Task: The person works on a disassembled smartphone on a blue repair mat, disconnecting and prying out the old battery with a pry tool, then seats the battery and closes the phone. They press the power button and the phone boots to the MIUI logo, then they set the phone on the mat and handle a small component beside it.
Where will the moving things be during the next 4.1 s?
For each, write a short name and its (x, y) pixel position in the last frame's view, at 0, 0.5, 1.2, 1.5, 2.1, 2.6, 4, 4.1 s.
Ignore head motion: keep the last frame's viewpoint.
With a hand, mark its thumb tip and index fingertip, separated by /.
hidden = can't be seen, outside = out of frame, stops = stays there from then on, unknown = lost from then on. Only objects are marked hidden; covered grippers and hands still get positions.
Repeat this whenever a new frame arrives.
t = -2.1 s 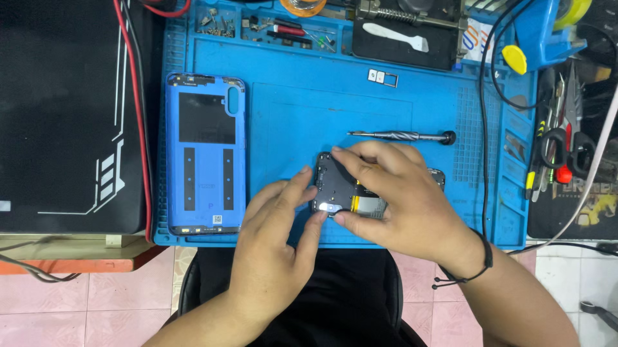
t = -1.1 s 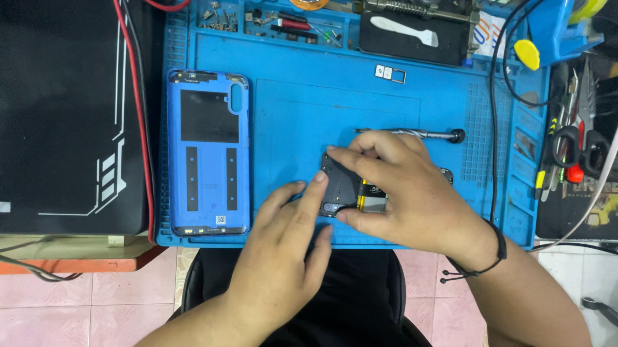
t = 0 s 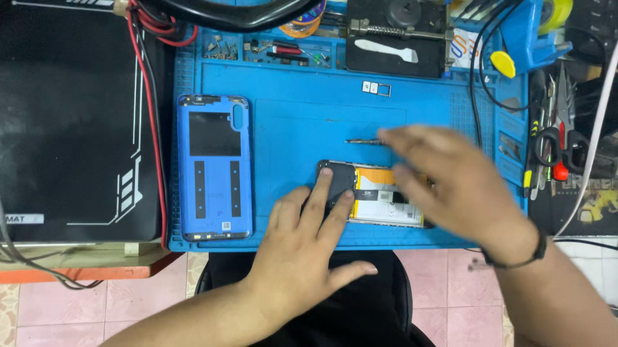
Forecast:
silver precision screwdriver: (375, 142) (395, 136) (408, 137) (409, 144) (409, 156) (409, 156) (415, 184) (413, 186)
opened smartphone with exposed battery: (377, 194) (376, 192) (375, 193) (375, 196) (374, 211) (373, 213) (385, 204) (384, 204)
left hand: (371, 270)/(346, 194) (355, 272)/(341, 184) (367, 265)/(340, 173) (373, 264)/(340, 179) (377, 274)/(343, 191) (380, 280)/(345, 190) (389, 274)/(350, 190) (387, 275)/(348, 192)
right hand: (396, 174)/(383, 135) (401, 147)/(399, 129) (426, 149)/(425, 133) (418, 151)/(415, 137) (384, 220)/(373, 183) (360, 249)/(360, 183) (460, 212)/(440, 188) (456, 215)/(436, 188)

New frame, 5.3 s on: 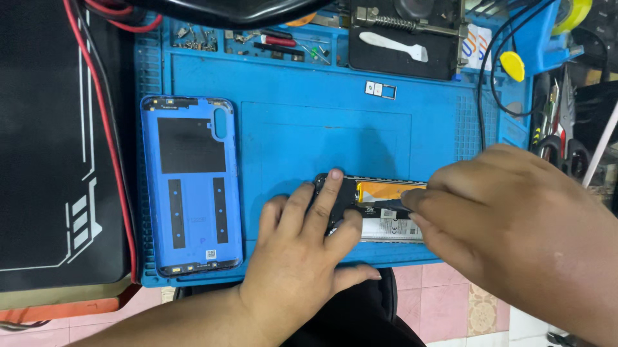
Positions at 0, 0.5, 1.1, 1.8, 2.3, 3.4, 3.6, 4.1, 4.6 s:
silver precision screwdriver: (394, 204) (389, 207) (390, 207) (390, 207) hidden (361, 207) (378, 185) (382, 177) hidden
opened smartphone with exposed battery: (380, 210) (376, 211) (376, 210) (377, 210) (359, 211) (352, 207) (368, 207) stops
left hand: (373, 279)/(351, 217) (362, 282)/(339, 210) (363, 279)/(341, 211) (364, 281)/(344, 210) (360, 279)/(336, 217) (340, 267)/(328, 210) (338, 271)/(335, 199) (342, 274)/(337, 203) (339, 264)/(335, 200)
right hand: (421, 237)/(411, 204) (421, 243)/(414, 210) (416, 235)/(419, 215) (419, 236)/(416, 209) (414, 248)/(391, 213) (378, 224)/(397, 200) (399, 214)/(404, 185) (395, 198)/(417, 179) (411, 202)/(397, 180)

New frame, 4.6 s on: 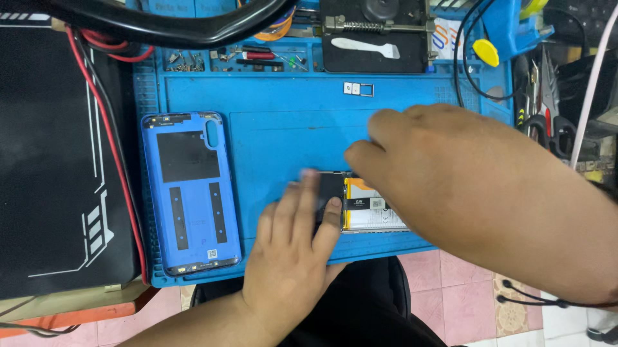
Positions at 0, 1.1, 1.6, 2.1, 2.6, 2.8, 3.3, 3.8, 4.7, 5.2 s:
silver precision screwdriver: hidden (355, 167) (347, 166) (348, 167) (337, 169) hidden hidden hidden hidden hidden
opened smartphone with exposed battery: (368, 202) (370, 200) (374, 199) (376, 200) (368, 199) (365, 200) (365, 200) (365, 199) (348, 207) (343, 211)
left hand: (345, 262)/(334, 199) (352, 258)/(339, 200) (356, 261)/(343, 198) (360, 259)/(344, 200) (354, 261)/(340, 197) (354, 260)/(340, 197) (355, 258)/(337, 195) (358, 257)/(337, 197) (361, 265)/(339, 199) (359, 263)/(337, 198)
right hand: (404, 192)/(388, 173) (376, 190)/(394, 165) (364, 183)/(385, 163) (369, 181)/(387, 158) (376, 173)/(358, 149) (375, 182)/(356, 159) (368, 177)/(364, 154) (358, 187)/(355, 158) (366, 197)/(359, 183) (374, 198)/(360, 181)

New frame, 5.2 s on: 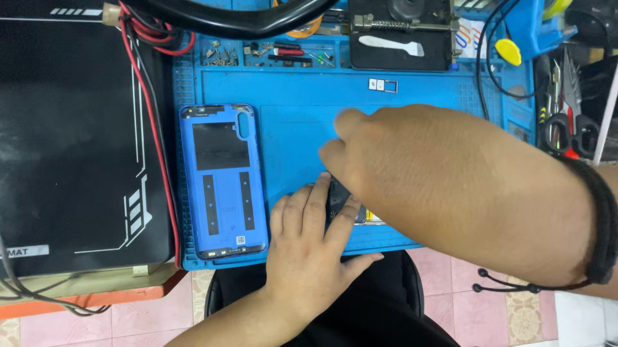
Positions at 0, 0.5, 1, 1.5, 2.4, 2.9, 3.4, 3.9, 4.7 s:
silver precision screwdriver: hidden hidden hidden (402, 210) (384, 226) (422, 207) (381, 194) hidden hidden
opened smartphone with exposed battery: (359, 207) (341, 201) (382, 195) (382, 191) (382, 191) (379, 191) (374, 190) (354, 193) (351, 194)
left hand: (374, 259)/(355, 194) (370, 264)/(353, 203) (368, 245)/(346, 199) (350, 231)/(347, 218) (330, 246)/(327, 238) (358, 251)/(320, 180) (361, 255)/(326, 184) (357, 259)/(340, 208) (358, 263)/(340, 214)
right hand: (393, 194)/(379, 177) (372, 191)/(368, 179) (371, 184)/(383, 161) (419, 204)/(413, 201) (396, 229)/(397, 224) (436, 222)/(427, 195) (408, 207)/(402, 195) (371, 212)/(391, 192) (395, 211)/(391, 195)

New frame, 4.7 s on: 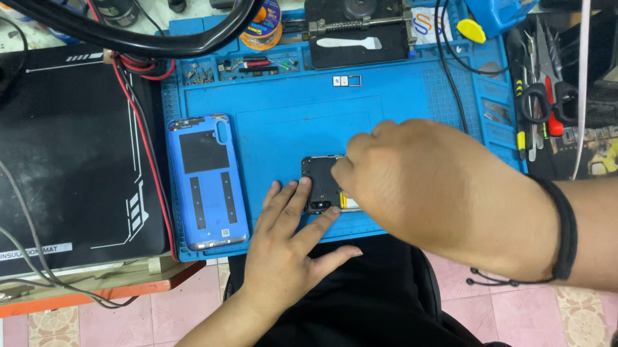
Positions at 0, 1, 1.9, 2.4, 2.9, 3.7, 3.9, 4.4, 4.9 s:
silver precision screwdriver: hidden (393, 204) (375, 223) (381, 232) (414, 193) hidden hidden hidden hidden
opened smartphone with exposed battery: (342, 188) (361, 182) (361, 182) (361, 182) (363, 180) (349, 178) (351, 175) (337, 166) (332, 167)
left hand: (357, 256)/(334, 208) (335, 230)/(329, 222) (313, 254)/(310, 245) (323, 261)/(320, 252) (361, 244)/(333, 175) (373, 241)/(339, 174) (374, 240)/(341, 176) (373, 242)/(340, 175) (370, 234)/(330, 181)
right hand: (380, 200)/(374, 184) (409, 219)/(406, 195) (388, 233)/(385, 213) (397, 235)/(393, 220) (432, 203)/(436, 181) (373, 218)/(374, 204) (374, 215)/(369, 202) (363, 223)/(349, 200) (379, 220)/(354, 207)

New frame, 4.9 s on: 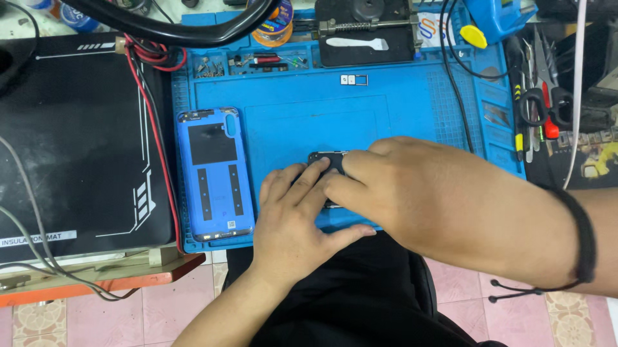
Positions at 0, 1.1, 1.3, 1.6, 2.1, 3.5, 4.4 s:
silver precision screwdriver: hidden (350, 200) (353, 198) (403, 180) (399, 201) (430, 192) hidden
opened smartphone with exposed battery: (336, 165) (351, 178) (354, 178) (371, 178) (371, 178) (371, 178) (353, 174)
left hand: (371, 232)/(333, 179) (368, 207)/(307, 146) (364, 209)/(311, 151) (348, 210)/(338, 190) (347, 228)/(338, 218) (353, 242)/(293, 163) (352, 206)/(294, 148)
right hand: (382, 217)/(358, 203) (362, 217)/(372, 199) (371, 210)/(381, 194) (410, 177)/(418, 175) (413, 195)/(411, 198) (445, 201)/(450, 177) (383, 212)/(365, 201)

